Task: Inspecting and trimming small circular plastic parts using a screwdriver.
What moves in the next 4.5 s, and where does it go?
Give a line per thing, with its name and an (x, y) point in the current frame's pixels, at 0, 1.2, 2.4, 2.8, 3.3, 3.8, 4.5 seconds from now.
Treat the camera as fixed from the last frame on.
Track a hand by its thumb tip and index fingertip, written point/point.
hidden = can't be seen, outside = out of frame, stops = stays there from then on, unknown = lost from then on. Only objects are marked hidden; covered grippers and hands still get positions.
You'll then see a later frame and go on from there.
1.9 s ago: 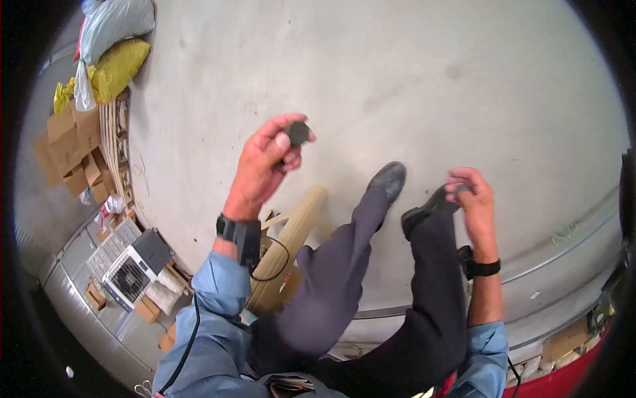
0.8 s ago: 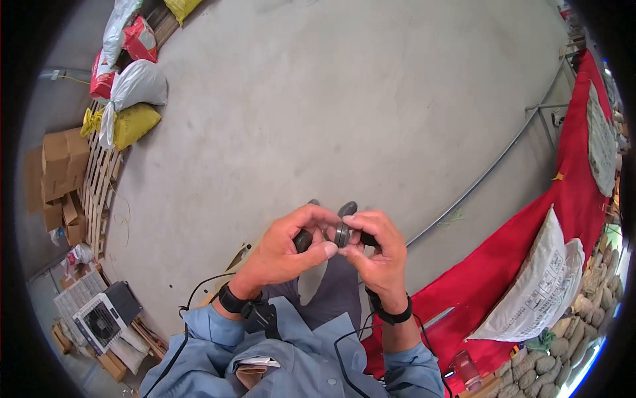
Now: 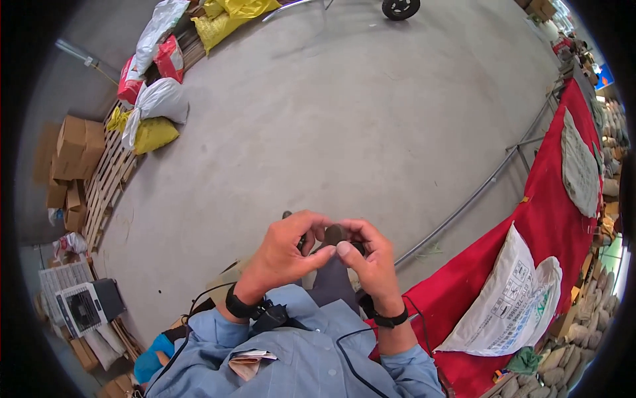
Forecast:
handful of dark plastic discs: (335, 236) (277, 205) (128, 170) (110, 150) (96, 165) (93, 183) (99, 179)
left hand: (329, 249)/(331, 225) (265, 216)/(264, 195) (123, 174)/(123, 155) (110, 154)/(105, 151) (96, 165)/(91, 165) (91, 184)/(88, 186) (101, 192)/(105, 190)
right hand: (345, 242)/(340, 224) (301, 203)/(292, 201) (134, 173)/(135, 164) (114, 149)/(109, 143) (98, 162)/(100, 167) (95, 178)/(97, 184) (98, 189)/(98, 185)

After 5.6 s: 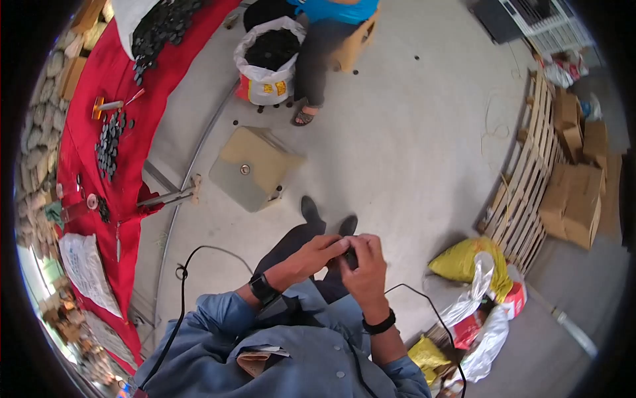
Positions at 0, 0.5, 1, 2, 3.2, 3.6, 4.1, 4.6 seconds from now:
handful of dark plastic discs: (350, 258) (326, 167) hidden hidden hidden hidden hidden hidden
left hand: (348, 242)/(350, 252) (316, 169)/(329, 182) (317, 127)/(328, 128) (260, 127)/(262, 130) (332, 161)/(336, 163) (340, 174)/(343, 175) (357, 157)/(357, 159) (350, 171)/(342, 174)
right hand: (342, 255)/(350, 238) (325, 169)/(317, 155) (293, 35)/(290, 26) (265, 118)/(258, 125) (204, 150)/(206, 153) (276, 109)/(275, 112) (312, 137)/(310, 140) (307, 147)/(304, 147)

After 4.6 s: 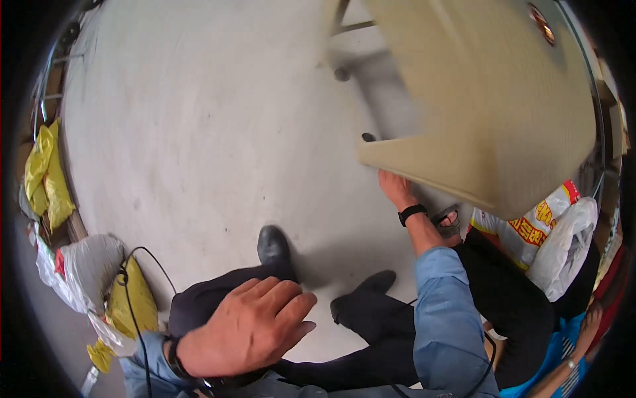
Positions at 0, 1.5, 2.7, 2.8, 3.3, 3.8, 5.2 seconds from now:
small bunch of dark plastic discs: hidden hidden (430, 276) (432, 262) (435, 243) (475, 253) (468, 250)
left hand: (304, 328)/(308, 302) (342, 90)/(348, 79) (474, 233)/(452, 255) (469, 223)/(454, 247) (459, 265)/(475, 202) (457, 267)/(479, 229) (443, 261)/(464, 230)
right hand: (383, 169)/(386, 163) (393, 171)/(391, 164) (451, 274)/(484, 207) (454, 265)/(475, 194) (435, 252)/(459, 234) (457, 255)/(500, 249) (464, 272)/(484, 238)

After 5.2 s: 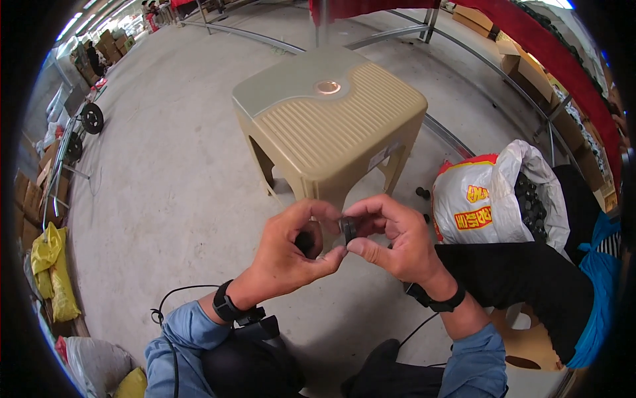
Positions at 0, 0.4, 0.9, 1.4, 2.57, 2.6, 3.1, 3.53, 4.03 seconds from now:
right hand: (352, 244)/(351, 215) (356, 245)/(356, 223) (372, 229)/(361, 224) (355, 225)/(343, 212) (351, 249)/(351, 215) (351, 249)/(351, 215) (367, 243)/(359, 237) (351, 236)/(348, 238) (364, 233)/(337, 237)

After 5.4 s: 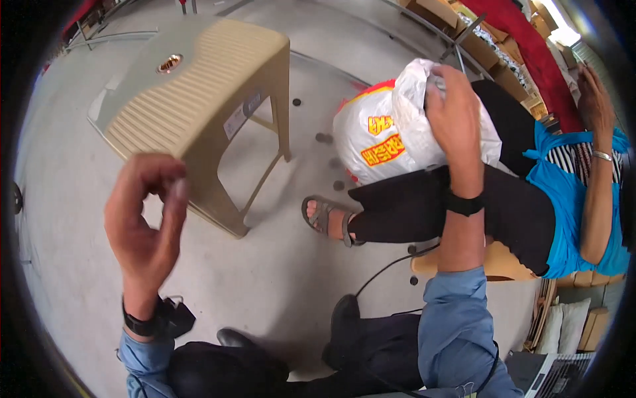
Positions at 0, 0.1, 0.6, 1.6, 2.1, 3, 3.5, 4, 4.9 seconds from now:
handful of black round plastic caps: hidden hidden hidden hidden hidden hidden hidden (321, 162) (298, 135)
left hand: (177, 181)/(176, 172) (170, 142)/(170, 140) (187, 114)/(182, 111) (137, 154)/(137, 134) (138, 151)/(139, 147) (171, 151)/(157, 129) (127, 163)/(120, 143) (150, 128)/(147, 116) (185, 113)/(178, 115)
right hand: (430, 88)/(432, 76) (344, 117)/(345, 110) (326, 187)/(330, 178) (308, 151)/(315, 137) (307, 150)/(311, 144) (288, 116)/(286, 112) (303, 137)/(307, 144) (311, 169)/(318, 160) (297, 131)/(296, 119)

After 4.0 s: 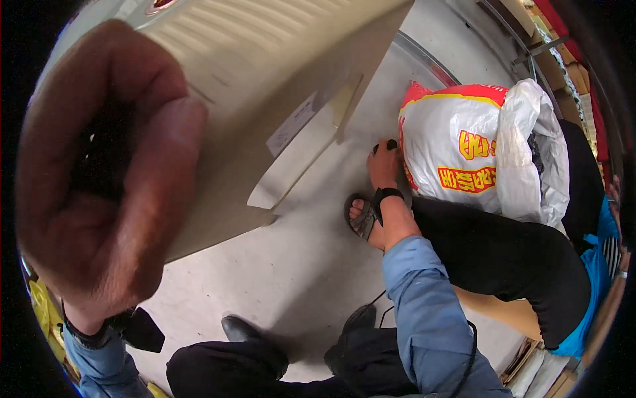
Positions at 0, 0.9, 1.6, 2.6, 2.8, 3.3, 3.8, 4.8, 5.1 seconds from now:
handful of black round plastic caps: (384, 147) (376, 123) (281, 268) (311, 243) (294, 243) (315, 286) (302, 279) outside (222, 390)
black round plastic cap: hidden hidden (452, 211) (358, 186) (350, 185) hidden hidden hidden hidden
black round plastic cap: hidden hidden hidden hidden hidden (459, 319) (432, 294) outside outside
left hand: (125, 129)/(122, 101) (168, 136)/(153, 136) (258, 226)/(302, 235) (307, 213)/(322, 216) (298, 216)/(307, 221) (328, 270)/(330, 265) (321, 258)/(329, 255) outside outside/(232, 375)
right hand: (370, 153)/(380, 144) (377, 119)/(376, 100) (311, 251)/(316, 213) (382, 158)/(386, 152) (353, 194)/(359, 182) (357, 297)/(362, 283) (435, 295)/(441, 292) outside (277, 385)/outside

